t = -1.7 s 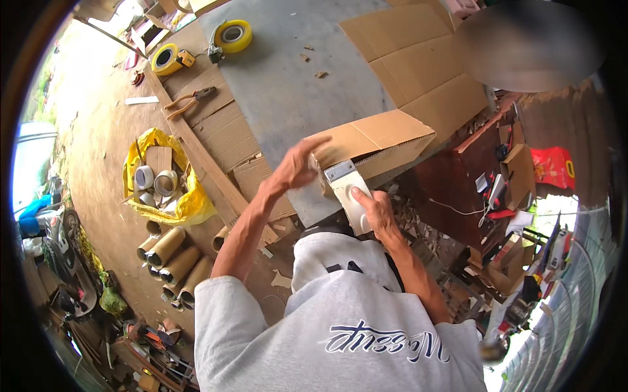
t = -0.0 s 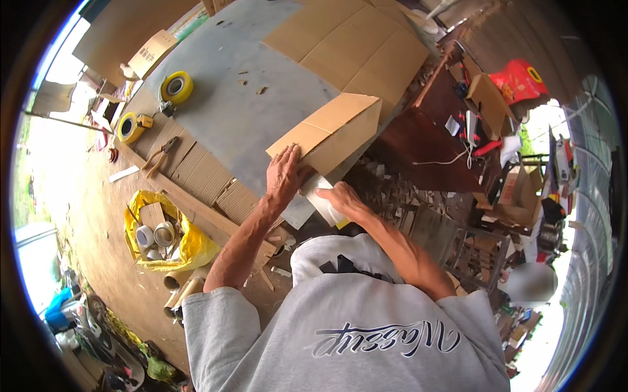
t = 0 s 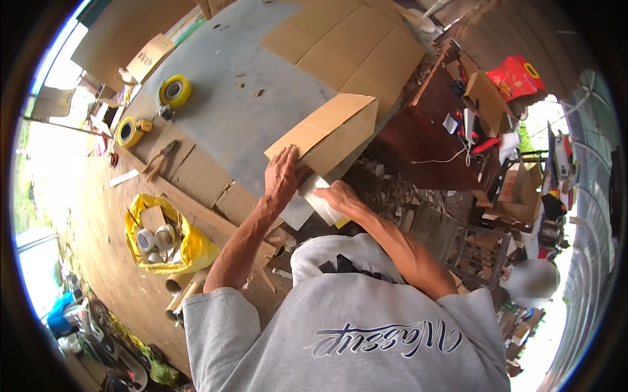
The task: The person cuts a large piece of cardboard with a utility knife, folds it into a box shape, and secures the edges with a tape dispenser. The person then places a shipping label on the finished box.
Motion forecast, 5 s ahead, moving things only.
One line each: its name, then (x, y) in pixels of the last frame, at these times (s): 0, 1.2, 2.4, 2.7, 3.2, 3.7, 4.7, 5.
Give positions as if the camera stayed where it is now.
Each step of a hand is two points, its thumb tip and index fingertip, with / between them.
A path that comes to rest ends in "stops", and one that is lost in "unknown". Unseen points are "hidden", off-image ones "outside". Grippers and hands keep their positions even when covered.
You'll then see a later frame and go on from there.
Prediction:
folded cardboard box: (326, 133) (313, 133) (302, 136) (302, 136) (302, 136) (309, 132) (319, 136) (316, 132)
white tape dispenser with yellow roll: (323, 199) (380, 210) (294, 229) (281, 219) (284, 201) (288, 199) (365, 185) (359, 178)
left hand: (304, 167)/(294, 147) (295, 160)/(284, 155) (271, 197)/(275, 201) (258, 161)/(261, 164) (279, 146)/(280, 146) (297, 156)/(292, 131) (309, 177)/(301, 136) (313, 179)/(306, 137)
right hand: (315, 190)/(328, 199) (384, 212)/(383, 218) (297, 239)/(309, 229) (278, 227)/(295, 222) (274, 214)/(293, 212) (279, 212)/(298, 206) (352, 200)/(363, 189) (344, 195)/(356, 175)

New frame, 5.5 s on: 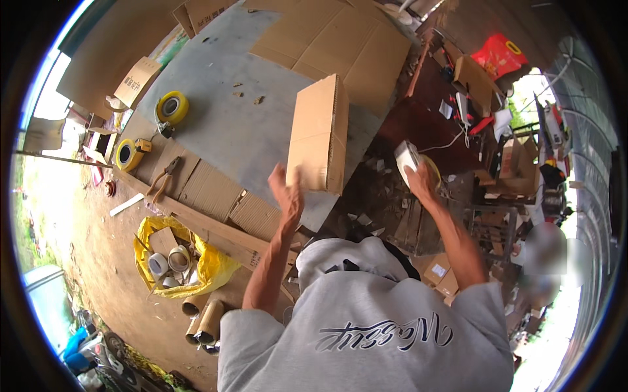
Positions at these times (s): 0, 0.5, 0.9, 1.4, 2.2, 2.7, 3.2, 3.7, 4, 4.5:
white tape dispenser with yellow roll: (415, 166) (381, 181) (388, 196) (355, 220) (316, 210) (319, 207) (348, 216) (370, 173) (370, 171) (387, 154)
left hand: (299, 173)/(283, 167) (283, 154)/(281, 163) (323, 187)/(306, 186) (333, 202)/(335, 206) (294, 156)/(296, 159) (288, 149)/(283, 144) (321, 177)/(299, 138) (320, 178)/(303, 139) (326, 177)/(307, 139) (328, 169)/(306, 136)
right hand: (403, 166)/(415, 164) (381, 184)/(386, 185) (394, 208)/(395, 188) (362, 229)/(365, 214) (312, 224)/(328, 219) (313, 220)/(328, 210) (334, 231)/(347, 222) (361, 186)/(368, 168) (361, 180)/(363, 171) (370, 158)/(374, 160)

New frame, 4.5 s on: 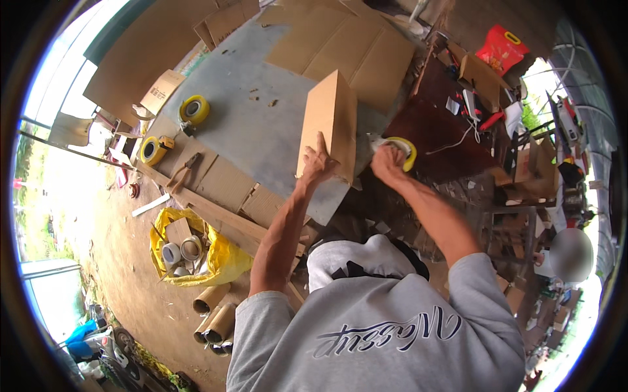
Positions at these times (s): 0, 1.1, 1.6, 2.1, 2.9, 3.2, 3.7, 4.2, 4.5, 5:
white tape dispenser with yellow roll: (394, 152) (374, 146) (390, 172) (369, 198) (329, 208) (326, 199) (333, 201) (373, 213) (385, 187) (382, 178)
left hand: (336, 165)/(315, 135) (282, 155)/(281, 158) (322, 178)/(319, 181) (348, 180)/(351, 182) (293, 161)/(295, 164) (302, 151)/(301, 150) (333, 159)/(317, 141) (334, 170)/(323, 133) (332, 171)/(322, 133) (337, 173)/(325, 134)
right hand: (378, 156)/(382, 157) (388, 135)/(377, 133) (405, 163)/(394, 170) (377, 207)/(376, 191) (326, 218)/(342, 213) (319, 209)/(337, 207) (323, 210)/(339, 205) (358, 226)/(370, 215) (373, 200)/(384, 184) (365, 188)/(372, 185)

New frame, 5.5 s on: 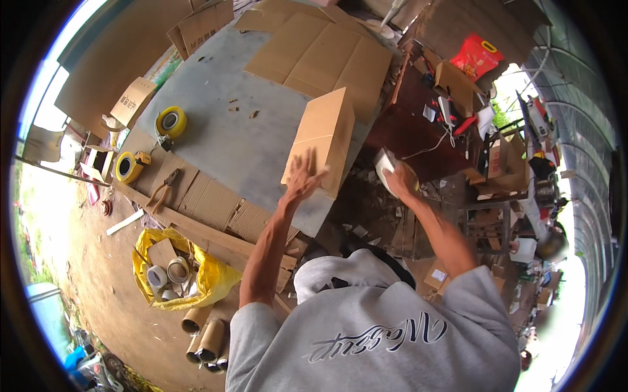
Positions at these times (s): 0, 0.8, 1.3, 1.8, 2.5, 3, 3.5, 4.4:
white tape dispenser with yellow roll: (392, 171) (379, 191) (385, 205) (343, 202) (325, 201) (315, 199) (320, 206) (338, 220)
left hand: (321, 172)/(302, 150) (283, 172)/(279, 177) (356, 189)/(345, 181) (318, 178)/(315, 181) (280, 161)/(277, 161) (270, 167)/(267, 165) (303, 164)/(290, 164) (273, 136)/(265, 151)
right hand: (386, 173)/(396, 175) (381, 193)/(379, 194) (396, 212)/(390, 205) (351, 204)/(350, 202) (329, 201)/(326, 204) (319, 201)/(316, 201) (325, 206)/(320, 202) (342, 218)/(340, 219)

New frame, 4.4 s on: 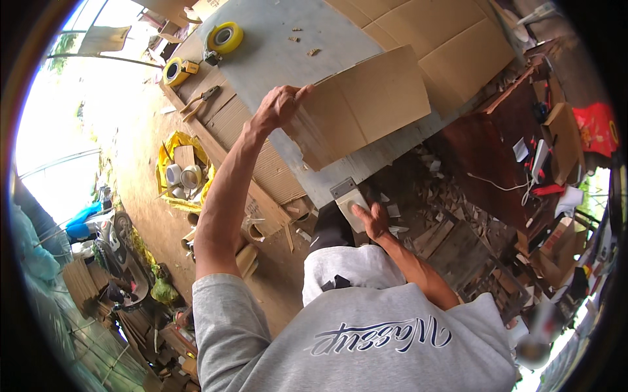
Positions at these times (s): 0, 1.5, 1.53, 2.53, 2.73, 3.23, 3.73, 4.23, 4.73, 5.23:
folded cardboard box: (358, 106) (374, 119) (374, 116) (364, 109) (365, 113) (367, 120) (354, 108) (320, 82) (353, 105) (357, 105)
white tape dispenser with yellow roll: (351, 204) (379, 216) (377, 212) (340, 174) (349, 187) (379, 217) (362, 204) (311, 154) (334, 177) (348, 182)
left hand: (311, 87)/(302, 99) (347, 120)/(339, 105) (347, 118)/(339, 104) (327, 108)/(324, 106) (346, 140)/(336, 120) (339, 122)/(327, 112) (317, 98)/(306, 110) (278, 67)/(279, 67) (330, 121)/(324, 102) (333, 146)/(349, 128)
right hand: (354, 207)/(356, 203) (382, 218)/(382, 210) (382, 218)/(382, 211) (344, 180)/(348, 173) (348, 188)/(351, 177) (382, 220)/(382, 211) (365, 210)/(371, 204) (314, 159)/(321, 153) (333, 176)/(335, 169) (343, 180)/(358, 183)

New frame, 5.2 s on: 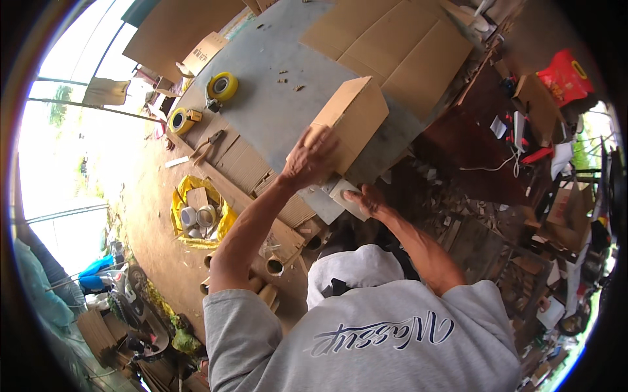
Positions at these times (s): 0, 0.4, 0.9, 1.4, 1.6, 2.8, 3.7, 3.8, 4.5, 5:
folded cardboard box: (343, 125) (342, 125) (342, 132) (342, 132) (342, 132) (342, 132) (350, 138) (349, 138) (340, 133) (315, 120)
white tape dispenser with yellow roll: (349, 196) (350, 195) (369, 200) (364, 158) (360, 155) (351, 156) (369, 162) (378, 170) (392, 181) (334, 134)
left hand: (329, 163)/(340, 144) (316, 185)/(330, 169) (344, 168)/(354, 176) (343, 123)/(349, 132) (342, 125)/(341, 133) (326, 121)/(326, 120) (341, 159)/(341, 130) (341, 159)/(339, 130) (317, 135)/(321, 118) (292, 91)/(289, 105)
right hand: (345, 194)/(359, 196) (341, 191)/(356, 194) (372, 204)/(381, 205) (369, 160)/(370, 161) (365, 155)/(365, 158) (356, 157)/(358, 160) (374, 161)/(374, 162) (381, 168)/(382, 169) (392, 178)/(392, 180) (336, 133)/(339, 139)

